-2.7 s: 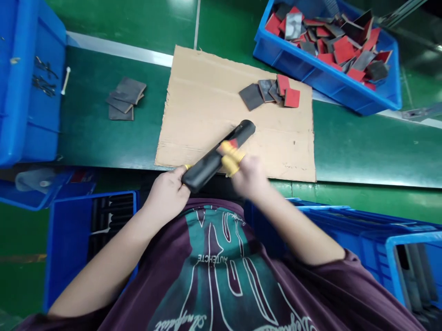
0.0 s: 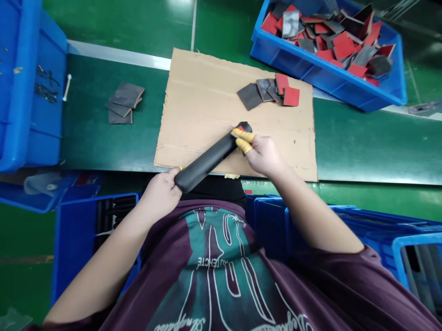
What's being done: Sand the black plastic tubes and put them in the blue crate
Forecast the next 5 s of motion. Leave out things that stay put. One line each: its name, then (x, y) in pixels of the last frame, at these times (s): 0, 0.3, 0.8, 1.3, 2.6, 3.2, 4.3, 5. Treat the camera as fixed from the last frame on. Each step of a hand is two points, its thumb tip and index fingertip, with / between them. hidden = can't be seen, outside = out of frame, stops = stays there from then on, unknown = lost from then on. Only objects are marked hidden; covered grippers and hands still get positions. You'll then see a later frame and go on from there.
black plastic tube: (212, 158) (214, 156) (216, 158) (216, 160) (216, 152) (227, 157) (248, 170) (237, 169)
red and grey sanding pad: (239, 131) (203, 170) (240, 135) (234, 139) (195, 179) (283, 141) (275, 178) (296, 181)
left hand: (179, 190)/(185, 184) (178, 190)/(189, 181) (174, 188)/(182, 180) (173, 186)/(181, 182) (188, 190)/(196, 177) (198, 189)/(196, 187) (266, 221)/(257, 143) (271, 190)/(260, 160)
right hand: (239, 137)/(233, 127) (212, 168)/(204, 157) (228, 153)/(223, 144) (236, 140)/(230, 129) (202, 179)/(195, 167) (264, 151)/(275, 125) (245, 195)/(271, 141) (254, 206)/(249, 157)

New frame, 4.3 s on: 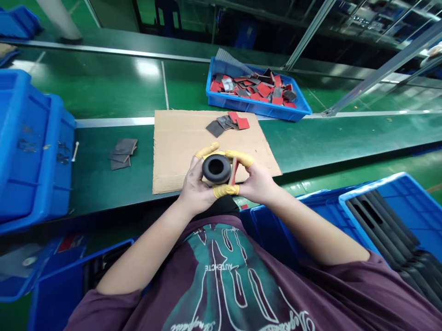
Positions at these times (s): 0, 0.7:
left hand: (232, 192)/(219, 155) (236, 180)/(226, 165)
right hand: (222, 188)/(225, 152) (223, 185)/(214, 162)

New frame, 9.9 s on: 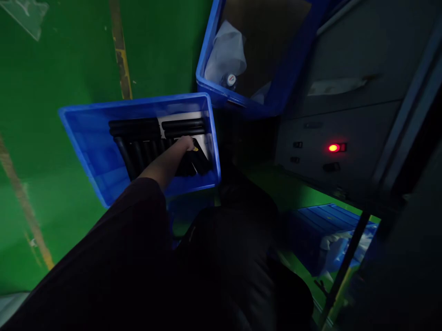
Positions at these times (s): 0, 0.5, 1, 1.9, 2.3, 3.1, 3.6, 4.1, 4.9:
bunch of black plastic tubes: (198, 156) (182, 165) (250, 231) outside outside outside outside stops
left hand: (198, 142)/(194, 139) (168, 159)/(163, 156) unknown

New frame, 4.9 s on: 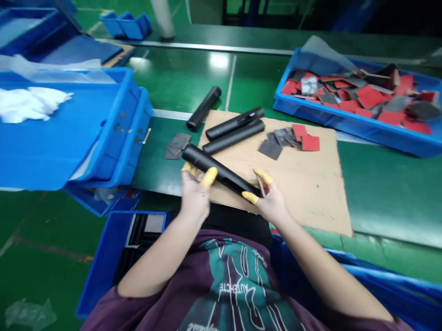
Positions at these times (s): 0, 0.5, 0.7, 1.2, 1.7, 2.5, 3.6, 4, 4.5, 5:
red and grey sanding pad: (261, 187) (284, 184) (272, 186) (262, 186) (252, 182) (252, 182) (255, 185) (258, 179) (257, 182) (255, 182)
black plastic tube: (222, 172) (228, 184) (220, 189) stops
left hand: (216, 168)/(196, 160) (234, 197)/(233, 176) (236, 196)/(237, 185) (239, 194)/(240, 183) stops
right hand: (240, 193)/(250, 173) (276, 183)/(282, 179) (264, 187)/(269, 181) (253, 196)/(254, 182) (253, 189)/(249, 181) (255, 187)/(249, 178) (255, 189)/(251, 181) (256, 188)/(252, 178) (257, 183)/(254, 176) (257, 184)/(255, 179)

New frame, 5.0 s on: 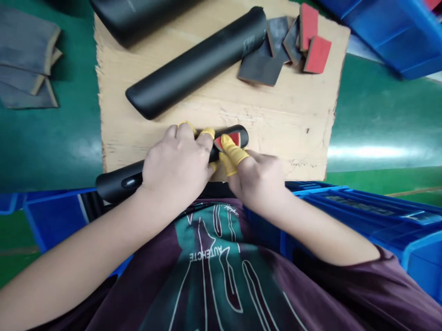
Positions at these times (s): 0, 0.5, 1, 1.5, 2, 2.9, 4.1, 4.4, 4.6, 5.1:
red and grey sanding pad: (229, 140) (221, 145) (233, 122) (229, 139) (309, 117) (292, 161) (318, 137) (275, 141) (276, 130) (282, 137)
black plastic tube: (172, 163) (171, 162) (176, 161) (174, 162) (176, 161) (171, 164) (203, 143) (200, 139) (200, 148) (202, 152)
left hand: (202, 162)/(200, 145) (203, 159)/(201, 143) (202, 157)/(200, 142) (204, 159)/(201, 146) (209, 159)/(204, 141) (100, 175)/(83, 145) (250, 156)/(245, 134) (241, 149)/(245, 126) (243, 152)/(239, 132) (240, 155)/(240, 139)
right hand: (232, 144)/(228, 135) (229, 149)/(226, 142) (229, 143)/(223, 134) (232, 148)/(229, 149) (289, 128)/(292, 109) (281, 163)/(272, 153) (305, 143)/(299, 111) (258, 152)/(267, 116) (263, 142)/(264, 119) (273, 140)/(265, 128)

